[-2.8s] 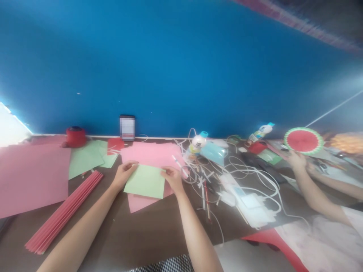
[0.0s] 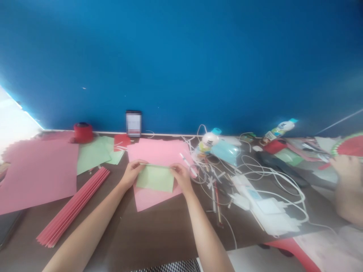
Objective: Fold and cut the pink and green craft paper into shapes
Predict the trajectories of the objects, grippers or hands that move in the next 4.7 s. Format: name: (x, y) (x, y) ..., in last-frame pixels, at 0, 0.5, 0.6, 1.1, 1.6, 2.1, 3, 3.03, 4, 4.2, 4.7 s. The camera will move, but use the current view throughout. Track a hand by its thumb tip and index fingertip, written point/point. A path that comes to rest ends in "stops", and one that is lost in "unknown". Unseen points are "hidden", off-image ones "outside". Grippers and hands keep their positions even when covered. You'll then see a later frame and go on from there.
light green paper sheet: (155, 178) (156, 179) (157, 179) (158, 179) (157, 180) (160, 182) (157, 187) (157, 187) (154, 182) (154, 182) (156, 176)
left hand: (145, 165)/(147, 165) (146, 164)/(147, 165) (147, 165)/(148, 163) (149, 166)/(149, 166) (151, 168)/(151, 167) (152, 170)/(153, 171) (153, 171)/(155, 169) (153, 172)/(155, 171) (148, 164)/(151, 164) (148, 164)/(150, 164) (145, 161)/(148, 159)
right hand: (171, 169)/(170, 168) (173, 169)/(169, 169) (173, 169)/(169, 168) (171, 168)/(170, 168) (169, 169)/(169, 168) (171, 167)/(171, 168) (163, 173)/(162, 166) (162, 174)/(160, 168) (167, 172)/(165, 175) (167, 172)/(165, 174) (173, 167)/(172, 169)

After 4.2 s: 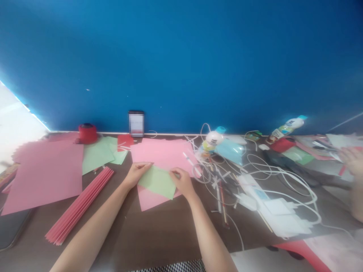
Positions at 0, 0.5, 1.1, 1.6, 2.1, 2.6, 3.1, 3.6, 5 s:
left hand: (151, 164)/(154, 164) (148, 161)/(151, 159) (154, 169)/(154, 166) (153, 168)/(154, 165) (149, 163)/(152, 160) (149, 163)/(153, 161) (154, 169)/(154, 165) stops
right hand: (171, 172)/(168, 174) (176, 166)/(175, 168) (175, 167)/(175, 170) (172, 169)/(172, 170) (175, 167)/(174, 169) (174, 168)/(173, 168) (172, 170)/(171, 171) (168, 173)/(166, 170) (164, 175)/(161, 177)

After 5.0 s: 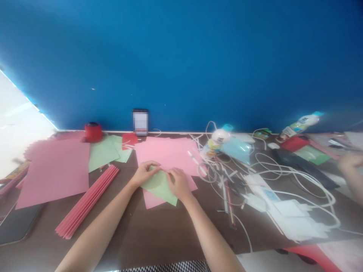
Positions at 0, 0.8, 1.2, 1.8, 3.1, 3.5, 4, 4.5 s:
light green paper sheet: (161, 187) (160, 179) (162, 160) (159, 171) (159, 182) (158, 167) (158, 163) (157, 161)
left hand: (160, 169)/(161, 166) (155, 163)/(155, 161) (152, 161)/(153, 152) (157, 166)/(159, 164) (160, 173)/(160, 176) (155, 163)/(157, 163) (153, 161)/(156, 161) (151, 159)/(154, 157)
right hand: (168, 174)/(165, 176) (177, 171)/(175, 172) (179, 166)/(177, 166) (172, 171)/(170, 173) (178, 167)/(177, 174) (171, 171)/(169, 174) (173, 170)/(172, 167) (172, 172)/(171, 166)

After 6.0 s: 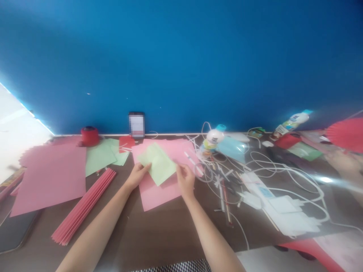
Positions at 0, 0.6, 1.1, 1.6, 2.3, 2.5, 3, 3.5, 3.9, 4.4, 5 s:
light green paper sheet: (157, 164) (158, 169) (160, 169) (160, 165) (155, 159) (149, 157) (153, 159) stops
left hand: (151, 164)/(154, 162) (153, 167)/(157, 166) (152, 166)/(152, 157) (152, 166)/(153, 159) (149, 164)/(147, 155) (146, 164)/(144, 153) (146, 164)/(147, 154) stops
right hand: (178, 166)/(177, 165) (172, 170)/(171, 164) (171, 171)/(170, 164) (182, 168)/(179, 158) (192, 168)/(187, 164) (199, 168)/(196, 163) (222, 174)/(224, 167) unknown

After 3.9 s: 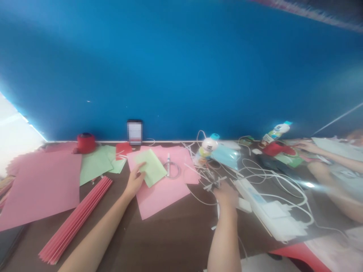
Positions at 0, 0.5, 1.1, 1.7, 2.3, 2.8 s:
black-handled scissors: (214, 181) (212, 178) (208, 175) (211, 177) (193, 171) (180, 173)
white tape backing strip: hidden hidden (206, 163) (198, 174) (193, 162) (188, 173)
right hand: (216, 186)/(217, 182) (219, 184)/(218, 177) (209, 178)/(212, 174) (209, 179)/(209, 171) (197, 168)/(185, 167) (179, 172)/(180, 166)

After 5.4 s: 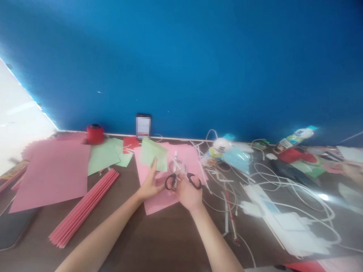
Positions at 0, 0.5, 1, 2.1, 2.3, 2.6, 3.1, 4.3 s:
light green paper sheet: (154, 154) (146, 153) (138, 152) (154, 157) (155, 158) (155, 157) (165, 164) (165, 190)
black-handled scissors: (181, 176) (174, 183) (187, 171) (215, 167) (204, 170) (181, 176) (186, 174) (186, 174)
white tape backing strip: (178, 174) (170, 179) (159, 169) hidden hidden hidden hidden hidden
right hand: (195, 172)/(172, 176) (187, 176)/(166, 185) (184, 173)/(186, 165) (209, 171)/(222, 164) (200, 172)/(210, 165) (180, 180)/(182, 170) (179, 175)/(183, 169) (181, 175)/(185, 169)

